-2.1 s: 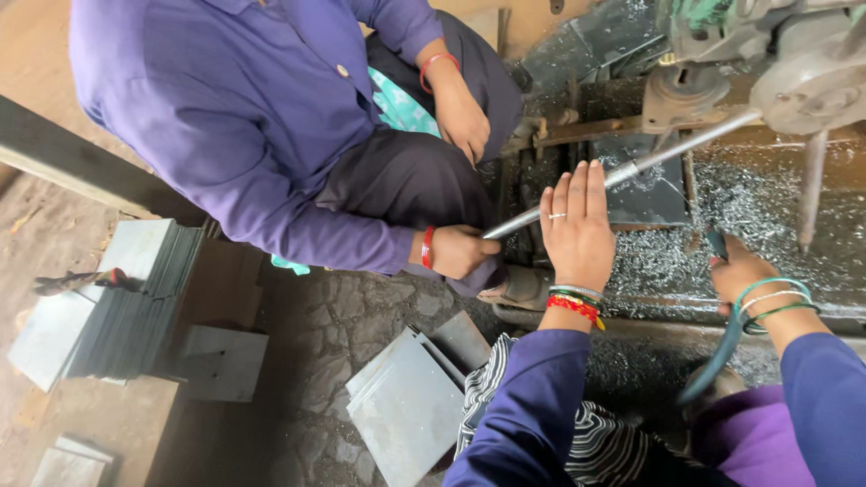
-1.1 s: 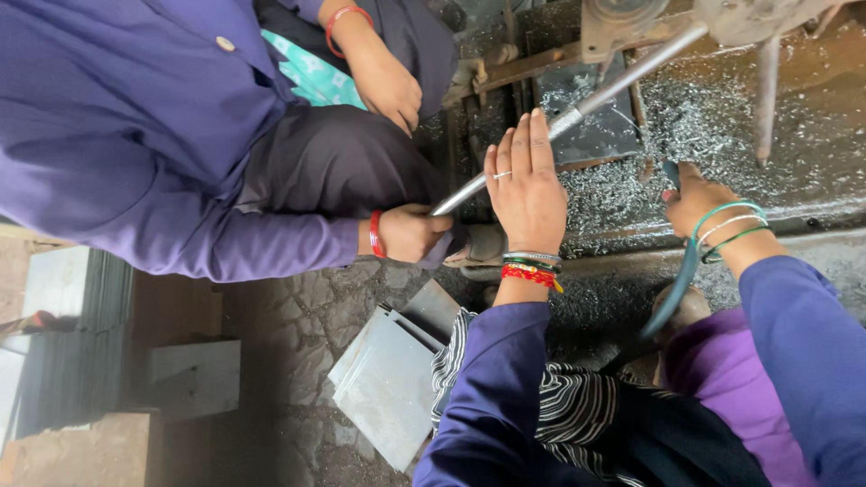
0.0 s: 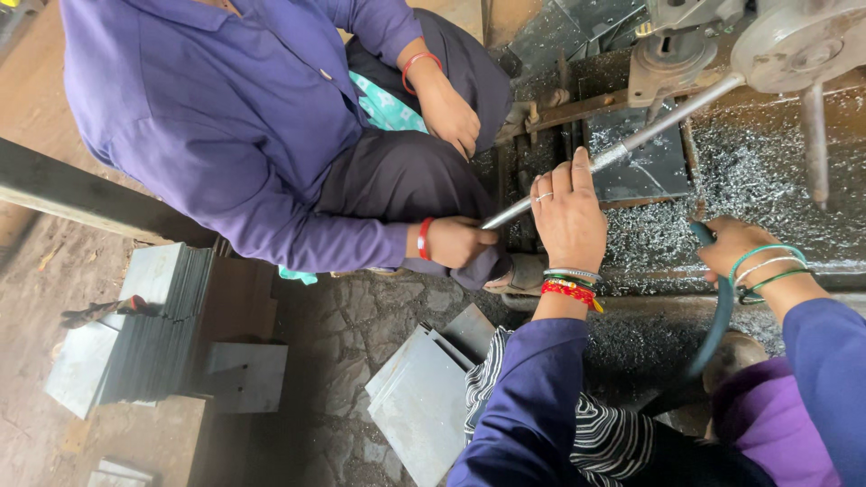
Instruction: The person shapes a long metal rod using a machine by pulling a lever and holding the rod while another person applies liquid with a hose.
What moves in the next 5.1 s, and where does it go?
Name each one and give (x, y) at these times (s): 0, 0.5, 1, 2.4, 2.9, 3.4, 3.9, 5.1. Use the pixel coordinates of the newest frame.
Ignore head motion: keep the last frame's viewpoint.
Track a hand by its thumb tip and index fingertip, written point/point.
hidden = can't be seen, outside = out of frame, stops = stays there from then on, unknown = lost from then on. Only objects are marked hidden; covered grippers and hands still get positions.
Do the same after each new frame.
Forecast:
blue-green rubber hose: (719, 325) (689, 317) (689, 317) (687, 310) (689, 295) (732, 345) (706, 329) (740, 332)
long steel lever handle: (609, 156) (521, 59) hidden hidden hidden hidden hidden hidden
left hand: (581, 185)/(577, 146) (573, 162)/(573, 125) (589, 174)/(585, 143) (577, 188)/(575, 171) (679, 344)/(630, 286) (668, 423)/(654, 402) (669, 358)/(668, 344) (649, 349)/(635, 323)
right hand: (707, 251)/(707, 238) (685, 263)/(695, 216) (693, 255)/(717, 213) (683, 258)/(697, 216) (694, 239)/(709, 200) (692, 244)/(692, 219) (676, 240)/(683, 220) (703, 229)/(709, 202)

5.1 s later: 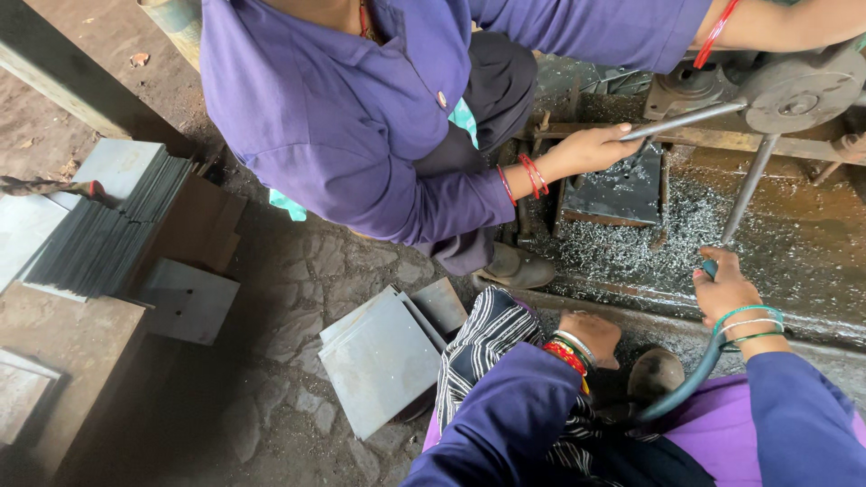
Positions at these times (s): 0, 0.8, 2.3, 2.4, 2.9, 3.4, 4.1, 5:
blue-green rubber hose: (701, 372) (710, 377) (711, 386) (708, 387) (707, 383) (708, 383) (699, 392) (709, 391)
left hand: (617, 369)/(609, 344) (645, 386)/(630, 362) (645, 390)/(630, 367) (643, 390)/(629, 366) (642, 389)/(625, 365) (643, 390)/(628, 366) (641, 384)/(630, 359) (665, 364)/(649, 342)
right hand: (697, 275)/(707, 254) (702, 278)/(713, 259) (703, 284)/(717, 264) (703, 285)/(717, 265) (698, 284)/(711, 266) (701, 285)/(713, 265) (701, 285)/(712, 264) (709, 289)/(724, 270)

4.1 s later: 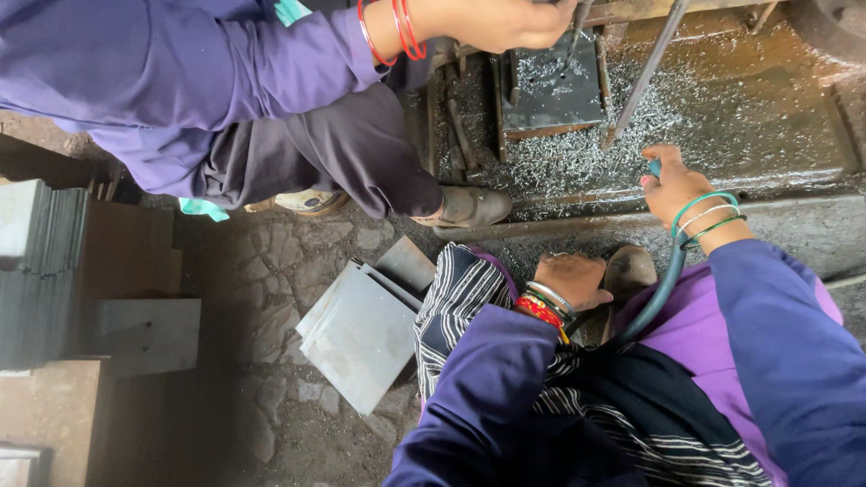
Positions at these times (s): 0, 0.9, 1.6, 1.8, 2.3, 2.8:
left hand: (609, 299)/(594, 276) (627, 274)/(607, 256) (628, 290)/(610, 269) (626, 294)/(606, 271) (623, 294)/(600, 270) (617, 295)/(600, 271)

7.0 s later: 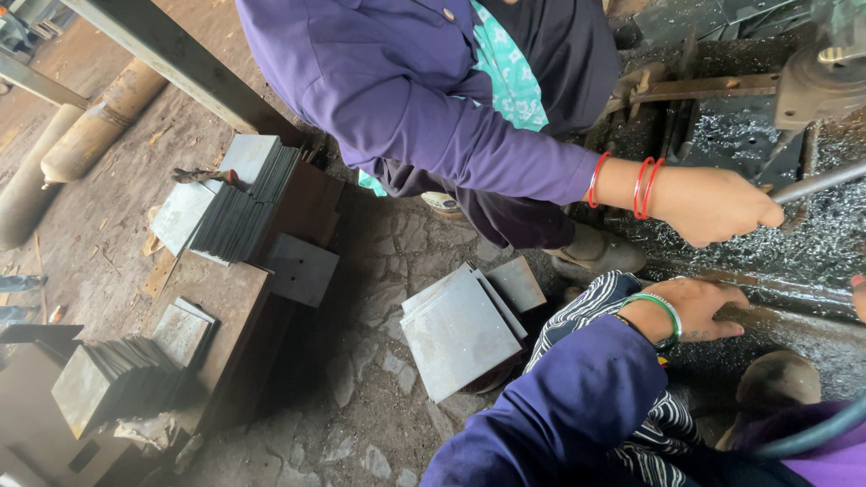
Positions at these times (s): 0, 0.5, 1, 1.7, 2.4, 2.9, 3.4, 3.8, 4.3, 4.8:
blue-green rubber hose: hidden (853, 432) (827, 417) (831, 426) (832, 431) (844, 433) (831, 444) (789, 365) (781, 366) (780, 359)
left hand: (742, 333)/(743, 304) (748, 339)/(749, 311) (729, 332)/(729, 303) (723, 333)/(722, 304) (684, 315)/(681, 286) (688, 316)/(684, 289) (693, 319)/(688, 289) (785, 424)/(730, 391) (775, 413)/(733, 394) (769, 401)/(735, 387)

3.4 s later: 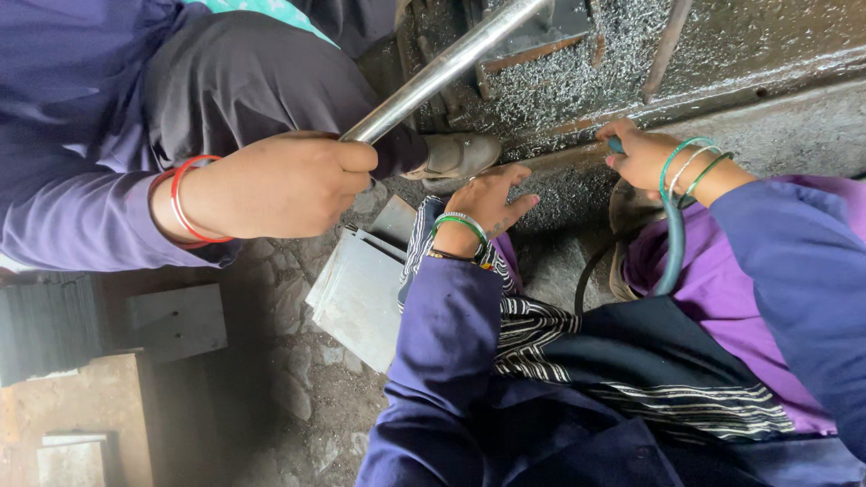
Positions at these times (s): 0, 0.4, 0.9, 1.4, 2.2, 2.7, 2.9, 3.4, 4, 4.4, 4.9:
blue-green rubber hose: (675, 246) (628, 195) (625, 196) (621, 192) (611, 192) (615, 209) (618, 213) (619, 215) (625, 211) (623, 206) (626, 202)
left hand: (536, 199)/(525, 171) (636, 252)/(594, 241) (627, 246)/(597, 242) (620, 238)/(596, 236) (610, 225)/(587, 224) (360, 224)/(355, 203) (335, 215)/(323, 206) (284, 263)/(267, 252) (335, 249)/(334, 245) (358, 244)/(356, 245) (345, 215)/(349, 234)
right hand: (610, 160)/(608, 134) (600, 105)/(619, 71) (596, 103)/(618, 81) (591, 114)/(621, 81) (592, 121)/(601, 85) (608, 110)/(611, 77) (610, 113)/(613, 76) (610, 123)/(612, 81) (612, 116)/(611, 80) (608, 121)/(612, 85) (607, 119)/(610, 93)

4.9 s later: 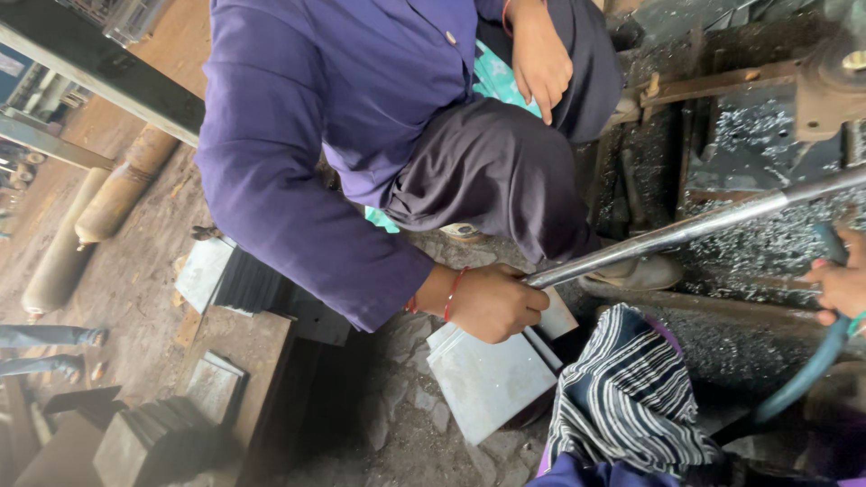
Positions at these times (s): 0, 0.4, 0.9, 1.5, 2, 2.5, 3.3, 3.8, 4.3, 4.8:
blue-green rubber hose: (819, 363) (819, 243) (811, 356) (832, 354) (842, 330) (832, 338) (822, 344) (825, 343) (830, 339) (821, 352)
long steel lever handle: (731, 216) (731, 216) (731, 216) (731, 216) (761, 197) (739, 183) (759, 210) (764, 212) stops
left hand: (526, 266)/(524, 283) (530, 273)/(525, 291) (531, 262)/(526, 279) (531, 261)/(523, 278) (527, 268)/(526, 285) (682, 206)/(606, 217) (763, 225)/(738, 187) (771, 236)/(749, 187) (779, 230)/(752, 185) (774, 242)/(749, 190)
right hand: (818, 265)/(829, 238) (808, 260)/(823, 224) (805, 276)/(827, 238) (810, 266)/(831, 242) (820, 264)/(829, 245) (820, 255)/(839, 223) (807, 272)/(831, 239) (810, 273)/(836, 238) (811, 270)/(833, 232) (807, 278)/(833, 247)

